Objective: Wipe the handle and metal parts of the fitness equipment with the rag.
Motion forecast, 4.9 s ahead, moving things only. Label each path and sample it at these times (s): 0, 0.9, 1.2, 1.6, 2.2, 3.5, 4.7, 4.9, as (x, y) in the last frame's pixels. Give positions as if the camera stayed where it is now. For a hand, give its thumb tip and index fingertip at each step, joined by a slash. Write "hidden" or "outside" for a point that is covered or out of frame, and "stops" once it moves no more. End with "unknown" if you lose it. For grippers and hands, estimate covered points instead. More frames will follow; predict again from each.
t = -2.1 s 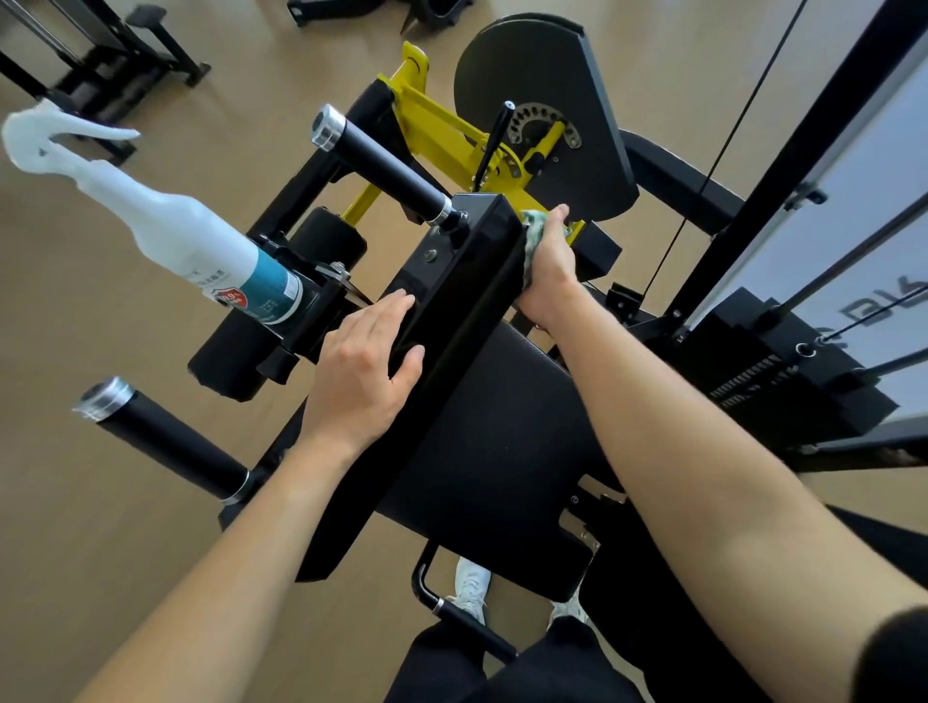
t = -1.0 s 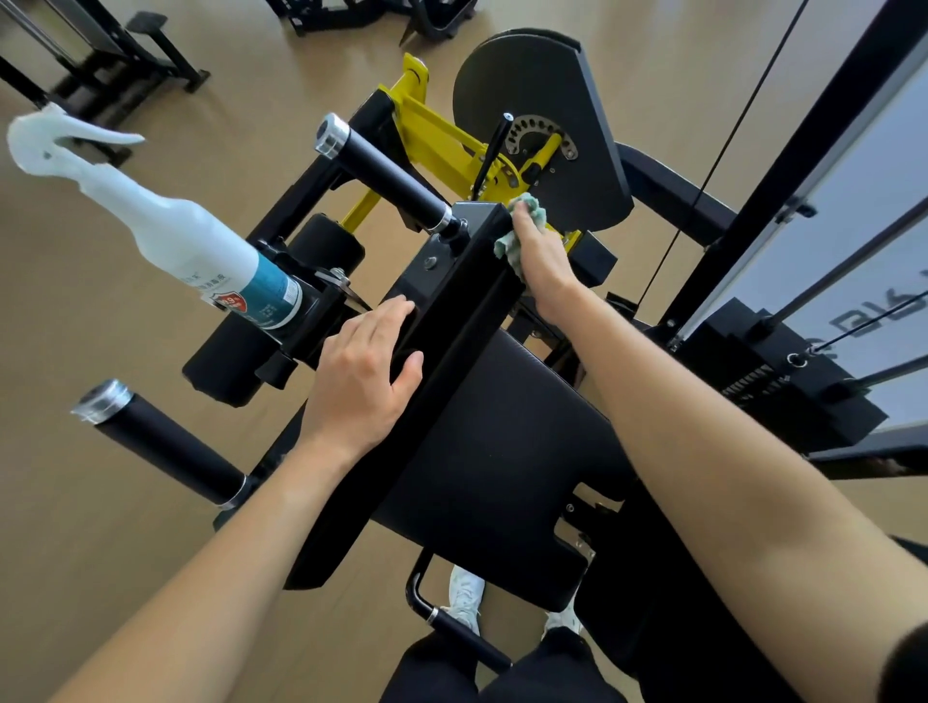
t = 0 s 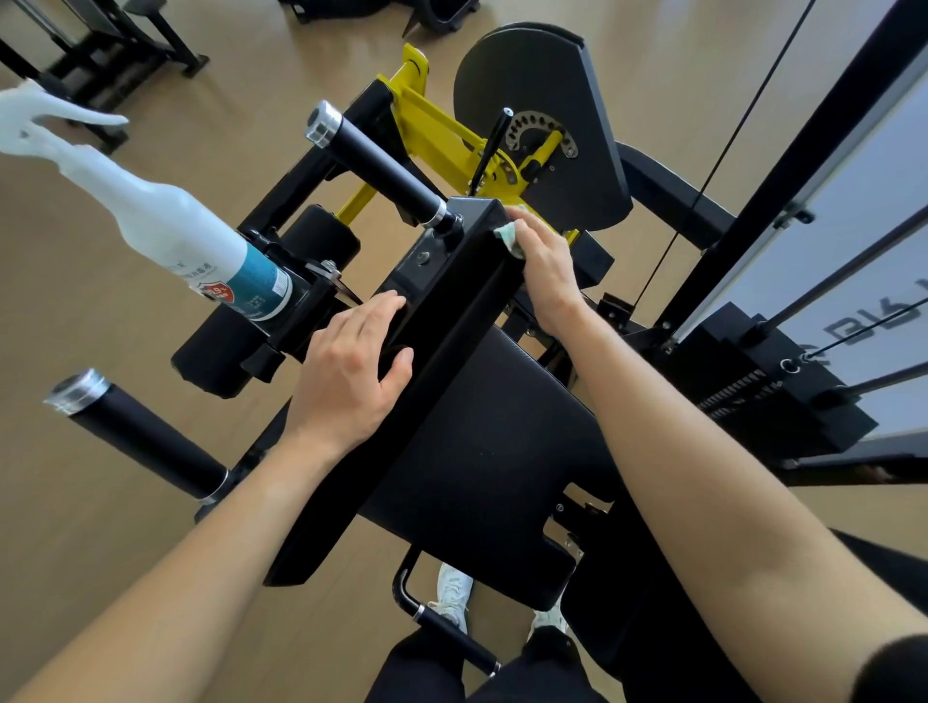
green striped rag: (508, 238) (488, 322) (483, 315) (428, 396) (430, 398) (342, 511) (252, 562) (295, 579)
left hand: (403, 352)/(395, 302) (403, 357)/(392, 301) (405, 356)/(393, 299) (403, 356)/(394, 298) (391, 343)/(394, 297) (241, 557)/(241, 527) (237, 535)/(224, 544) (275, 568)/(269, 574)
right hand: (518, 232)/(496, 219) (470, 309)/(469, 314) (466, 298)/(493, 309) (399, 384)/(409, 387) (395, 375)/(398, 373) (303, 490)/(307, 489) (282, 590)/(275, 576) (328, 586)/(330, 565)

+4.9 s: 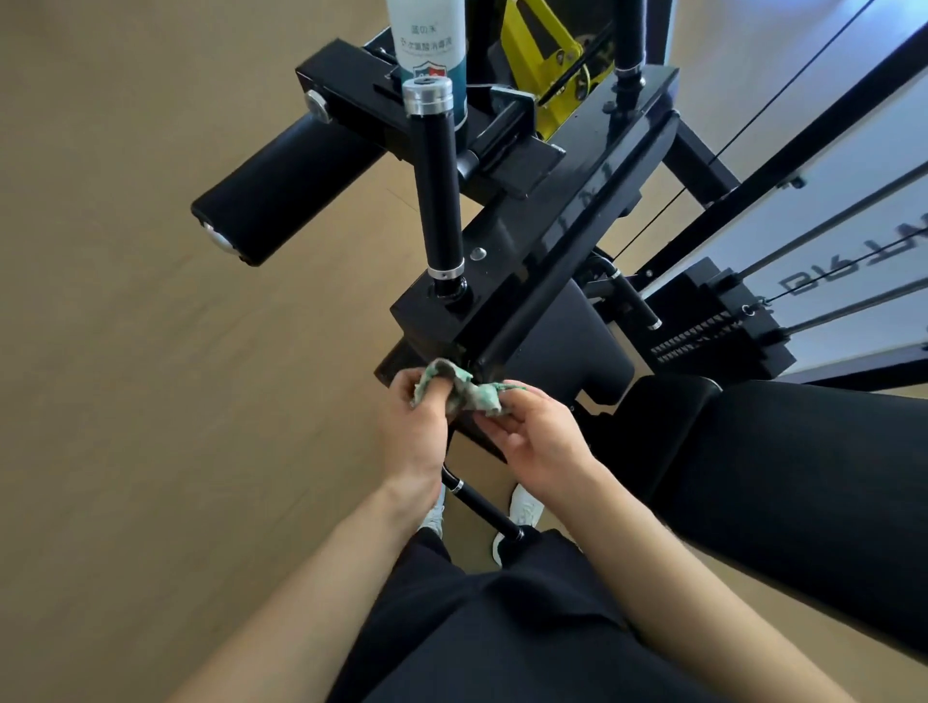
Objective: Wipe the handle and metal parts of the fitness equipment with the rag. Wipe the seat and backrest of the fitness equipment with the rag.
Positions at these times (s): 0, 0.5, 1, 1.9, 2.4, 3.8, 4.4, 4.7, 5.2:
green striped rag: (464, 390) (603, 401) (656, 335) (613, 280) (613, 283) (639, 314) (626, 309) (626, 350) (618, 363)
left hand: (451, 376)/(445, 381) (568, 390)/(591, 395) (676, 314)/(648, 337) (603, 279)/(602, 275) (609, 259)/(607, 254) (612, 257)/(608, 252) (605, 281)/(606, 272) (605, 360)/(619, 343) (594, 375)/(592, 373)
right hand: (494, 398)/(491, 383) (658, 390)/(653, 402) (672, 335)/(670, 327) (610, 289)/(611, 268) (611, 294)/(616, 293) (642, 323)/(645, 315) (630, 315)/(621, 307) (627, 350)/(617, 344) (627, 352)/(614, 352)

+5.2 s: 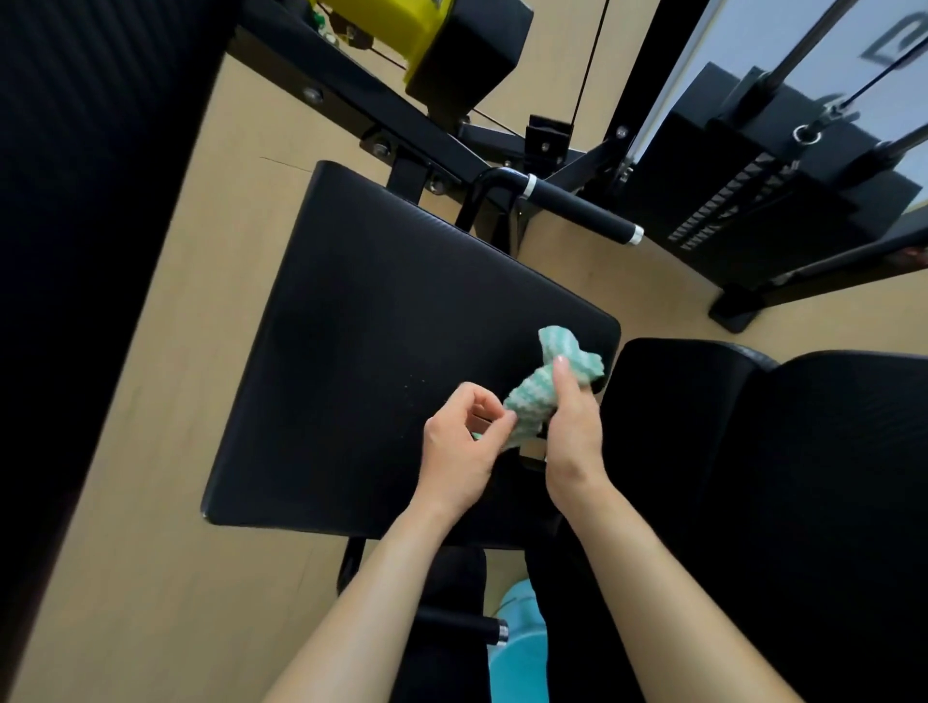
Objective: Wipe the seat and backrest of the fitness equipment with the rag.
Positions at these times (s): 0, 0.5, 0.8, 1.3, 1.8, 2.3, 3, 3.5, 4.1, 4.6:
green striped rag: (545, 383) (458, 356) (495, 329) (521, 308) (533, 313) (584, 311) (529, 286) (528, 279) (517, 332) (436, 322)
left hand: (509, 415)/(500, 421) (449, 402)/(453, 379) (492, 364)/(493, 312) (508, 330)/(503, 278) (519, 327)/(513, 274) (578, 311)/(576, 270) (524, 283)/(513, 244) (522, 310)/(526, 243) (494, 361)/(487, 307) (385, 418)/(346, 369)
right hand: (555, 358)/(532, 364) (470, 398)/(488, 348) (502, 372)/(535, 336) (514, 349)/(537, 308) (524, 355)/(565, 324) (584, 322)/(612, 308) (542, 304)/(566, 277) (527, 317)/(549, 270) (493, 387)/(521, 338) (391, 376)/(416, 308)

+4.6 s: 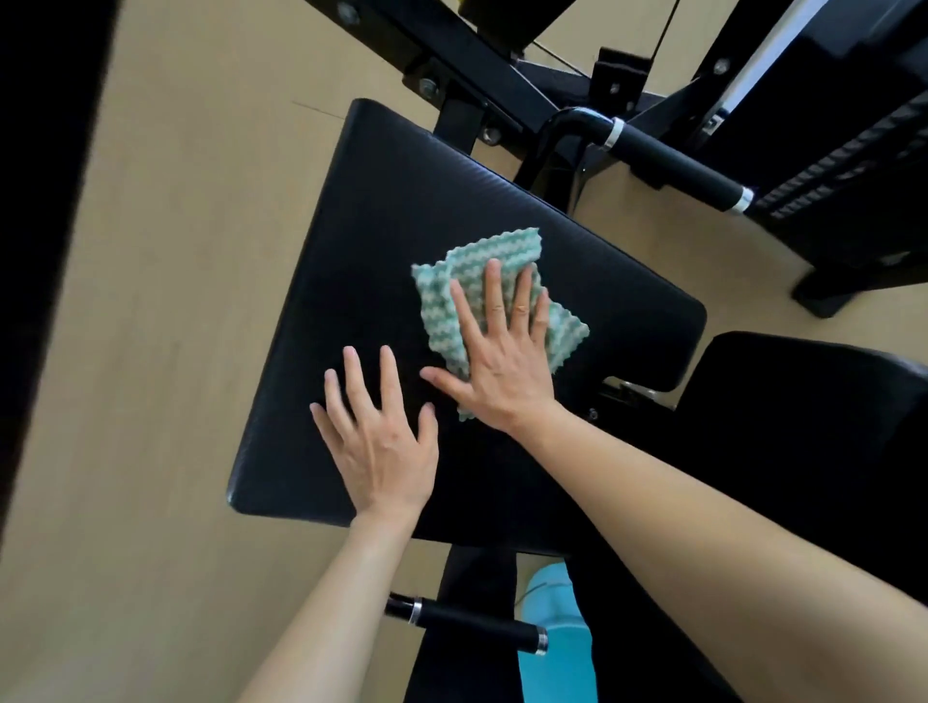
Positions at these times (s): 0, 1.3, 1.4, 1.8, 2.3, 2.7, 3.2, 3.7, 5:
green striped rag: (486, 302) (549, 305) (490, 366) (416, 427) (400, 419) (544, 293) (522, 421) (453, 442) (443, 241)
left hand: (423, 409)/(380, 353) (411, 412)/(377, 361) (405, 424)/(378, 372) (366, 490)/(308, 449) (365, 487)/(312, 449) (365, 488)/(319, 453) (388, 497)/(339, 463) (390, 497)/(347, 463) (490, 280)/(460, 218)
right hand: (431, 362)/(463, 283) (501, 333)/(535, 281) (449, 410)/(463, 354) (404, 475)/(387, 424) (389, 472)/(367, 420) (514, 319)/(542, 264) (489, 444)/(529, 396) (432, 500)/(416, 448) (537, 317)/(556, 255)

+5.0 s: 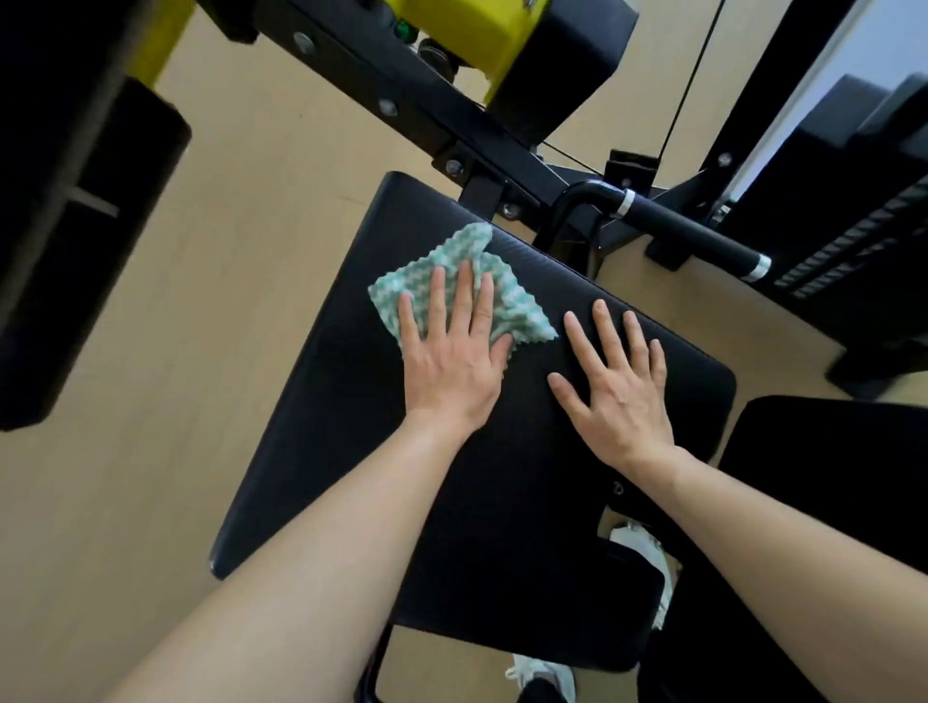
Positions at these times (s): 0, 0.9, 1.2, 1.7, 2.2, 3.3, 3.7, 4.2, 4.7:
green striped rag: (461, 294) (383, 283) (351, 338) (415, 195) (364, 313) (319, 382) (356, 314) (355, 526) (339, 534)
left hand: (507, 334)/(478, 274) (415, 299)/(330, 291) (382, 359)/(295, 349) (443, 204)/(370, 184) (397, 331)/(310, 309) (370, 379)/(289, 399) (351, 309)/(310, 292) (422, 567)/(366, 527) (358, 526)/(267, 568)
right hand: (555, 373)/(574, 312) (447, 418)/(481, 320) (415, 478)/(435, 371) (416, 488)/(435, 385) (414, 486)/(432, 381) (431, 515)/(440, 414) (447, 517)/(448, 422) (466, 522)/(459, 428) (488, 535)/(486, 451)

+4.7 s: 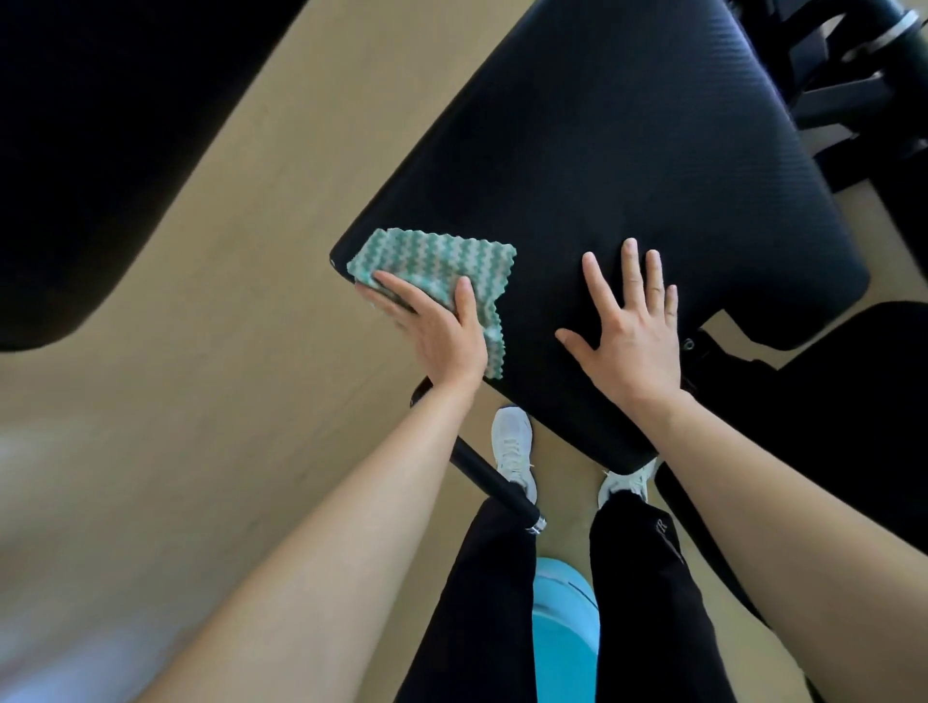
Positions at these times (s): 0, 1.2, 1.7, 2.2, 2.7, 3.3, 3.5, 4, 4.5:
green striped rag: (442, 278) (516, 338) (578, 386) (654, 430) (634, 414) (654, 424) (663, 406) (710, 330) (660, 327)
left hand: (462, 276)/(376, 282) (485, 362)/(513, 327) (560, 415)/(604, 396) (629, 486)/(664, 467) (587, 430)/(625, 406) (645, 422)/(687, 395) (648, 392)/(665, 371) (695, 316)/(735, 307) (612, 323)/(649, 308)
right hand: (565, 330)/(599, 256) (540, 369)/(521, 382) (613, 441)/(587, 439) (609, 510)/(625, 507) (571, 445)/(636, 445) (577, 438)/(637, 434) (597, 410)/(656, 406) (651, 324)/(721, 312) (618, 357)/(651, 340)

